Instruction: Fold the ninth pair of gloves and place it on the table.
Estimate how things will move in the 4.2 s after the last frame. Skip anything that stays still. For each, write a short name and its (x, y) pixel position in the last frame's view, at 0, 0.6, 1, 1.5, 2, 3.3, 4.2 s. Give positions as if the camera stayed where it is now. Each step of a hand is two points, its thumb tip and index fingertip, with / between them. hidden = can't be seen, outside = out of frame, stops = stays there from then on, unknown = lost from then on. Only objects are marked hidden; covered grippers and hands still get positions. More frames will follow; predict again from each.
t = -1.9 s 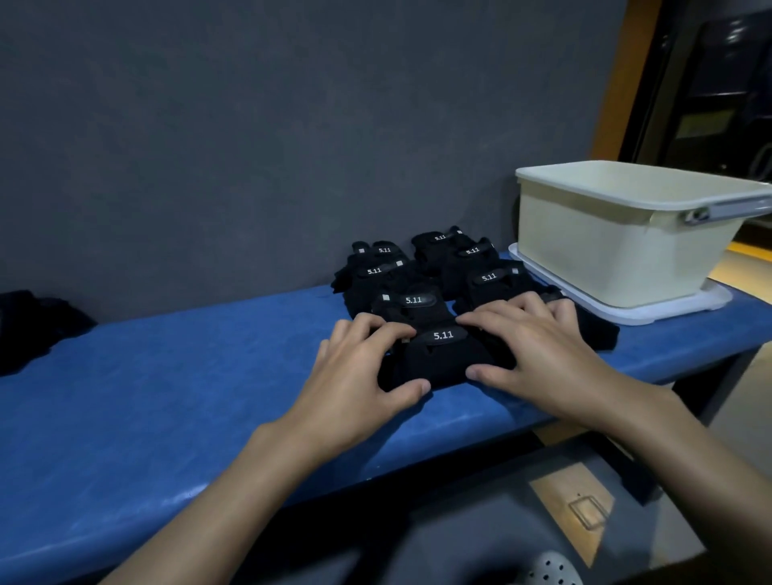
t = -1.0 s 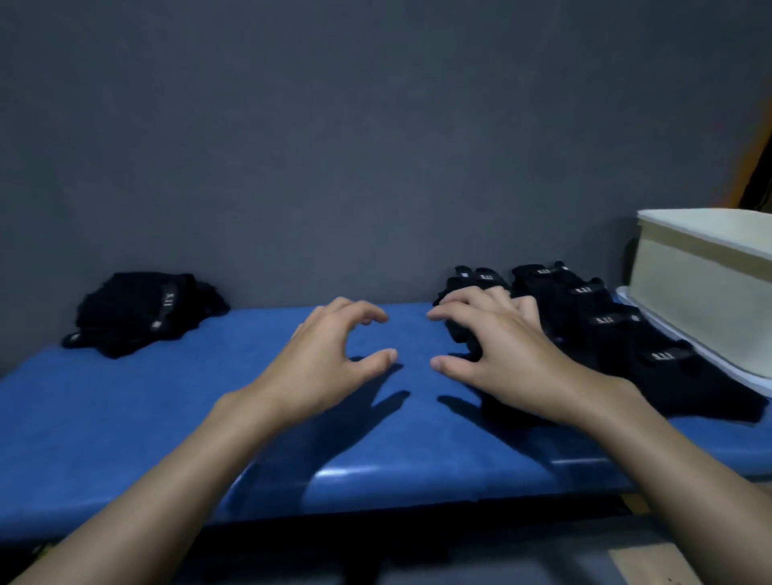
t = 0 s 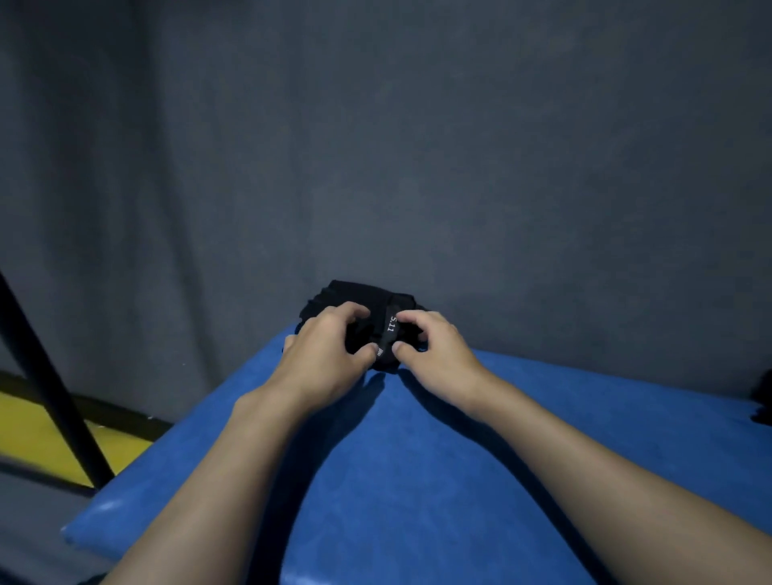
black fingerless glove: (372, 318) (438, 352) (521, 381) (566, 487) (538, 465) (563, 471) (661, 570)
black fingerless glove: hidden hidden (380, 331) (380, 331) (380, 331) (417, 311) (556, 357)
left hand: (374, 343)/(366, 307) (432, 336)/(434, 279) (512, 341)/(514, 342) (508, 376)/(513, 388) (527, 480)/(509, 408) (453, 330)/(434, 285) (508, 322)/(528, 303)
right hand: (393, 341)/(392, 314) (464, 329)/(465, 314) (571, 377)/(574, 348) (594, 492)/(592, 456) (558, 490)/(538, 408) (573, 429)/(550, 392) (576, 363)/(584, 311)

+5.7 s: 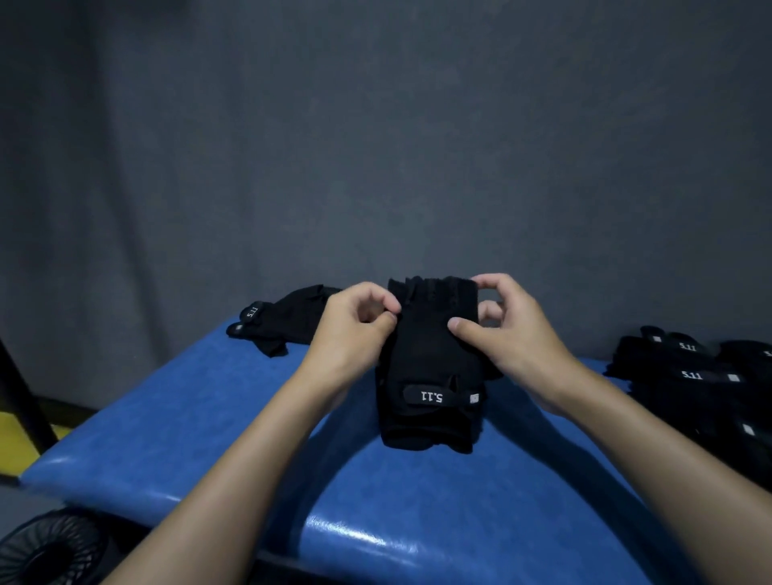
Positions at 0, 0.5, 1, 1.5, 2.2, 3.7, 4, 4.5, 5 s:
black fingerless glove: (426, 434) (426, 434) (426, 434) (436, 440) (436, 429) (437, 427) (437, 426) (433, 420) (429, 411)
black fingerless glove: (433, 350) (423, 384) (431, 388) (435, 396) (433, 396) (436, 397) (437, 396) (432, 397) (428, 396)
left hand: (390, 315)/(397, 312) (404, 354)/(400, 346) (426, 406)/(425, 385) (428, 390)/(427, 382) (433, 417)/(429, 376) (433, 421)/(431, 369) (433, 421)/(432, 371) (416, 419)/(427, 376) (400, 457)/(425, 394)
right hand: (450, 319)/(463, 285) (455, 364)/(461, 352) (448, 407)/(450, 377) (476, 384)/(478, 367) (467, 394)/(469, 397) (467, 386)/(450, 370) (483, 394)/(459, 384) (460, 450)/(439, 403) (466, 408)/(454, 409)

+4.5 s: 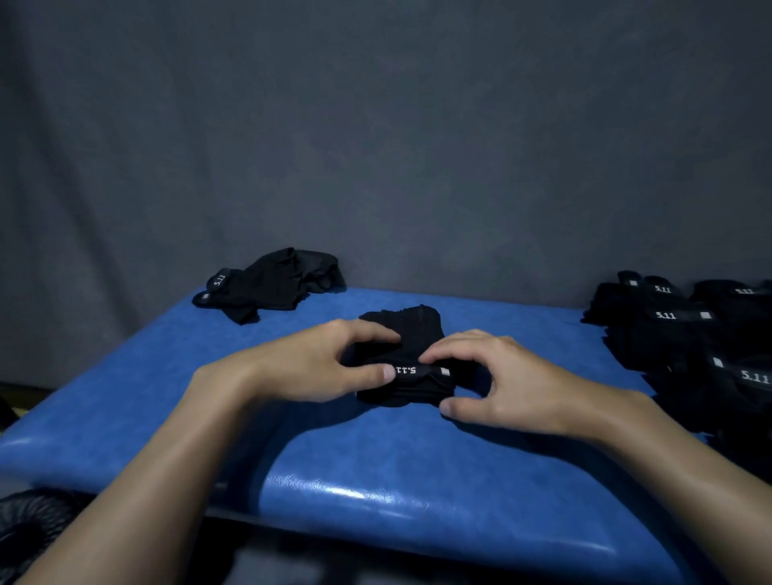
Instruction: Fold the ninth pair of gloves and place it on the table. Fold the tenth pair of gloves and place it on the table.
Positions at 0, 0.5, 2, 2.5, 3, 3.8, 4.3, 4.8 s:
black fingerless glove: (407, 374) (403, 365) (455, 330) (528, 303) (531, 297) stops
black fingerless glove: (408, 352) (403, 352) (455, 324) (528, 298) stops
black fingerless glove: (258, 285) (258, 285) (258, 285) (258, 285) (258, 285) (258, 285) (259, 276) (278, 280)
left hand: (392, 375)/(403, 333) (376, 414)/(401, 351) (436, 345)/(434, 310) (513, 316)/(502, 287) (520, 309)/(511, 277) (306, 303)/(308, 285) (257, 313)/(258, 290) (274, 313)/(262, 278)
right hand: (438, 403)/(415, 358) (442, 361)/(431, 363) (489, 373)/(532, 319) (525, 376)/(545, 354) (525, 377)/(543, 358) (376, 343)/(380, 323) (275, 314)/(267, 290) (297, 294)/(291, 286)

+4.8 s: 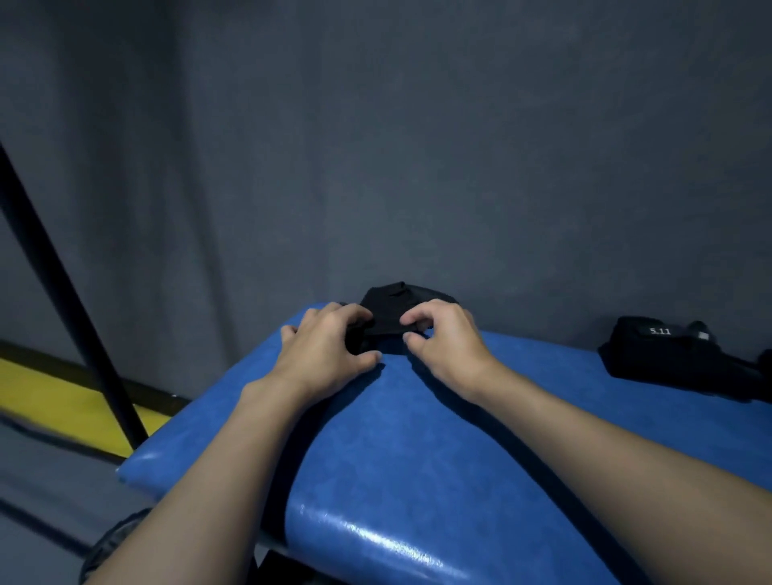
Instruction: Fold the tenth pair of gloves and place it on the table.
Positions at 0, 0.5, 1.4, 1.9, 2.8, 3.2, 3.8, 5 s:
black fingerless glove: (386, 314) (443, 320) (517, 438) (515, 438) (532, 424) (536, 426) (536, 423) (548, 454)
black fingerless glove: (434, 298) (434, 298) (434, 298) (434, 298) (434, 298) (441, 334) (443, 343) (524, 351)
left hand: (383, 349)/(372, 311) (433, 341)/(433, 320) (477, 373)/(468, 381) (502, 413)/(508, 365) (433, 362)/(430, 333) (415, 349)/(430, 352) (422, 327)/(411, 311) (504, 346)/(513, 302)
right hand: (406, 331)/(400, 322) (471, 285)/(465, 282) (535, 359)/(541, 338) (525, 400)/(523, 383) (560, 460)/(524, 406) (584, 462)/(544, 412) (584, 449)/(544, 423) (565, 368)/(553, 340)

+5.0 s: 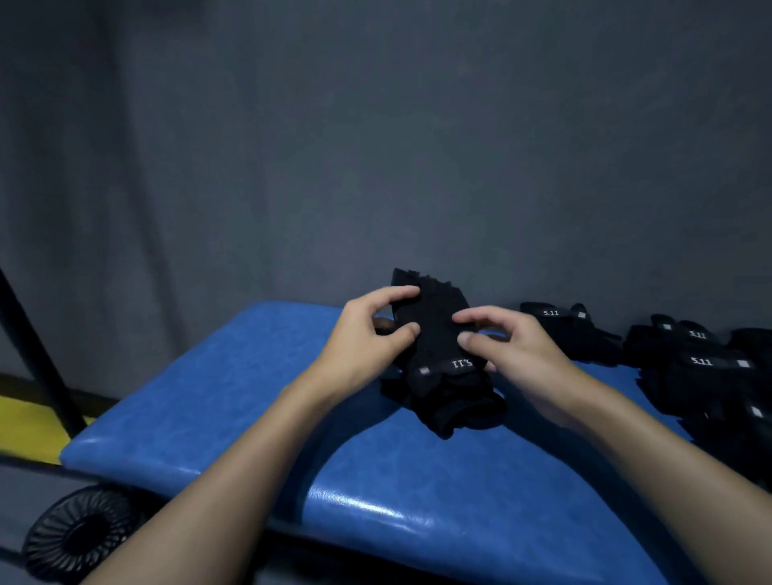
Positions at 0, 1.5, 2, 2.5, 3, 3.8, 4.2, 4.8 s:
black fingerless glove: (446, 411) (458, 407) (449, 401) (456, 422) (453, 423) (453, 421) (461, 400) (457, 386)
black fingerless glove: (434, 332) (446, 370) (444, 374) (457, 386) (456, 386) (450, 388) (463, 390) (459, 376)
left hand: (412, 326)/(419, 289) (454, 411)/(456, 369) (440, 413)/(462, 400) (415, 359)/(427, 349) (403, 355)/(421, 357) (449, 455)/(458, 407) (435, 381)/(441, 384) (433, 356)/(422, 330)
right hand: (459, 341)/(451, 319) (476, 388)/(466, 363) (486, 398)/(465, 387) (488, 362)/(474, 349) (483, 363)/(469, 343) (500, 439)/(470, 395) (491, 392)/(476, 376) (478, 373)/(480, 361)

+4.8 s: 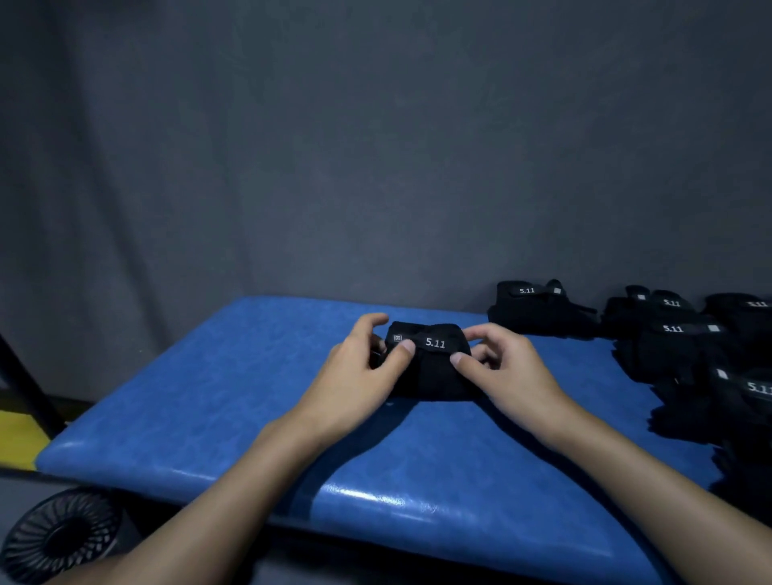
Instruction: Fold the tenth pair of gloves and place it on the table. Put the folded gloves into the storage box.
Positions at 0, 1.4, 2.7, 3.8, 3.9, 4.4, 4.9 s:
black fingerless glove: (431, 368) (553, 347) (618, 354) (618, 354) (618, 354) (618, 354) hidden
black fingerless glove: (431, 358) (552, 341) (610, 348) (610, 348) (610, 348) (610, 348) hidden
left hand: (404, 339)/(394, 315) (536, 357)/(527, 337) outside outside outside outside outside
right hand: (451, 354)/(452, 342) (563, 388)/(569, 376) outside outside outside outside outside

